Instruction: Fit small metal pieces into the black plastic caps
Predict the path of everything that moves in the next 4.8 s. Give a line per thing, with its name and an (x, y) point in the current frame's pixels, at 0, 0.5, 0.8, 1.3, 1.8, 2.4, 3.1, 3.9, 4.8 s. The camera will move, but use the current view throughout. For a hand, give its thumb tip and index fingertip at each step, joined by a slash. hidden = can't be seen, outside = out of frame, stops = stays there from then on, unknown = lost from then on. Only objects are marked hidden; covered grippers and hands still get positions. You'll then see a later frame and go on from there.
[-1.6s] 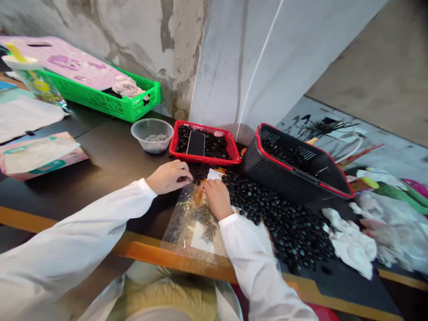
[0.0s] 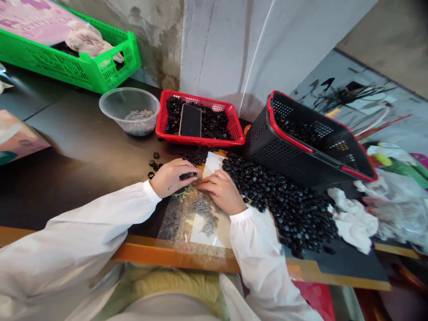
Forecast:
black plastic cap: (191, 175) (191, 175) (192, 177) (195, 179) (188, 163) (192, 168) (197, 177) (201, 180) (194, 164)
left hand: (196, 177)/(202, 173) (196, 177)/(201, 172) (197, 179)/(203, 174) (200, 184)/(200, 179) (193, 165)/(193, 160) (196, 172)/(194, 165) (199, 180)/(200, 174) (201, 182)/(202, 177) (195, 168)/(197, 159)
right hand: (202, 188)/(194, 190) (200, 193)/(200, 193) (201, 190)/(201, 188) (203, 183)/(204, 174) (193, 194)/(190, 192) (193, 194)/(193, 193) (202, 182)/(204, 175) (202, 184)/(202, 181) (194, 169)/(191, 159)

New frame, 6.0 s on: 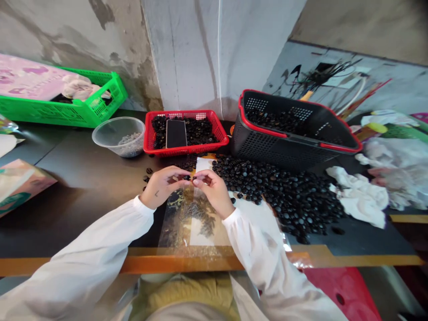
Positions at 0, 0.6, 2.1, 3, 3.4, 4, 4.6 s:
black plastic cap: (192, 178) (187, 183) (187, 184) (188, 184) (190, 187) (190, 192) (195, 184)
left hand: (191, 182)/(191, 175) (191, 187)/(188, 180) (190, 187)/(185, 182) (190, 189)/(185, 183) (190, 192)/(188, 186) (190, 192)/(192, 185) (191, 196)/(187, 167)
right hand: (193, 180)/(195, 176) (190, 185)/(190, 181) (188, 187)/(191, 177) (189, 189)/(199, 169) (192, 189)/(190, 179) (186, 201)/(187, 181) (192, 189)/(191, 174)

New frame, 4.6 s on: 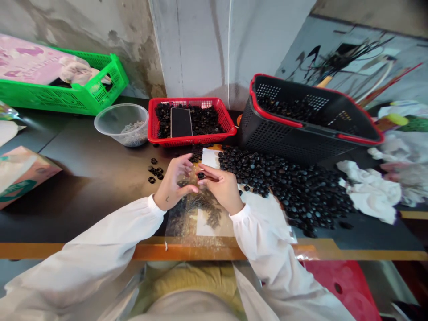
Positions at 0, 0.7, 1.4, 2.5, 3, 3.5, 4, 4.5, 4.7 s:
handful of black plastic rings: hidden hidden hidden hidden hidden hidden (145, 165) (143, 177) (141, 184)
left hand: (197, 188)/(193, 157) (201, 187)/(204, 175) (194, 185)/(201, 179) (189, 178)/(199, 180) (126, 205)/(137, 207) (119, 176)/(124, 175) (131, 153)/(141, 149) stops
right hand: (198, 181)/(197, 165) (196, 182)/(191, 177) (278, 180)/(275, 177) (283, 123)/(285, 121) (290, 115)/(292, 116) unknown

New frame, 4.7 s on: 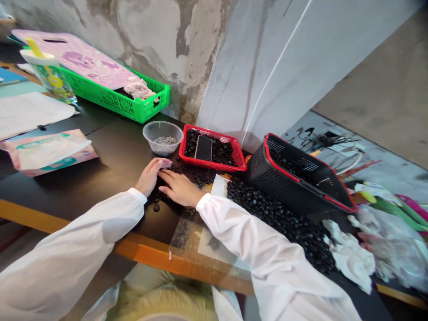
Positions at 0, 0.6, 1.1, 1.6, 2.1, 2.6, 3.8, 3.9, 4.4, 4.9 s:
handful of black plastic rings: (160, 189) (169, 189) (174, 185) (169, 187) (169, 187) (169, 194) (176, 188) stops
left hand: (163, 160)/(168, 162) (168, 216)/(150, 176) (175, 198)/(164, 163) (155, 154)/(150, 147) (161, 176)/(165, 167) (183, 179)/(188, 173) (182, 201)/(183, 197) stops
right hand: (158, 187)/(156, 172) (186, 171)/(178, 166) (189, 189)/(188, 183) (189, 179)/(188, 176) (187, 179)/(177, 165) (231, 170)/(220, 163) (212, 159)/(214, 154) (213, 160)/(213, 154) (217, 156)/(216, 153) (221, 156)/(220, 155)

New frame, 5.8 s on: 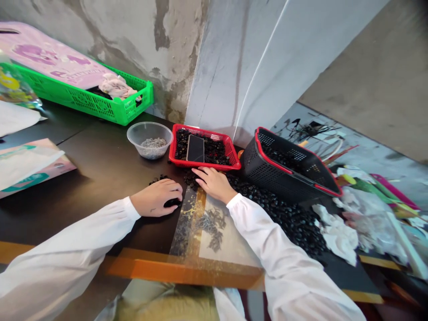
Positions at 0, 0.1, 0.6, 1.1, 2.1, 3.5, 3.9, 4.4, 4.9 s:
black plastic cap: hidden hidden (191, 182) (207, 184) (209, 197) (215, 189) (213, 193) (210, 196) (208, 198)
left hand: (177, 205)/(180, 202) (177, 206)/(181, 202) (192, 190)/(190, 180) (211, 190)/(206, 183) (211, 203)/(209, 194) (208, 193)/(205, 194) stops
right hand: (197, 179)/(193, 170) (204, 178)/(198, 170) (211, 217)/(207, 213) (201, 217)/(201, 217) (218, 203)/(217, 202) (216, 192)/(214, 188) (214, 196)/(212, 192) (210, 201)/(209, 196) (210, 204)/(206, 200)

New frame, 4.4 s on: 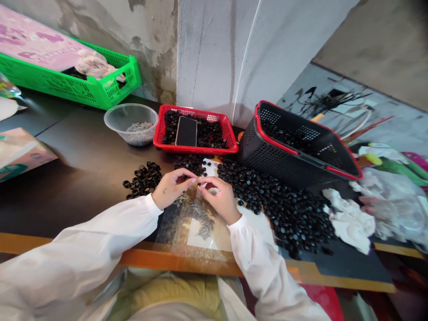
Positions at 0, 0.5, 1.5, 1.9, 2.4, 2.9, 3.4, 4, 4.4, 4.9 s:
left hand: (196, 179)/(196, 179) (198, 178)/(196, 178) (201, 185)/(195, 183) (201, 185)/(193, 184) (200, 184)/(193, 185) (200, 185)/(192, 186) (201, 187)/(191, 183) (198, 187)/(190, 182) (194, 180)/(194, 179) (196, 183)/(196, 173)

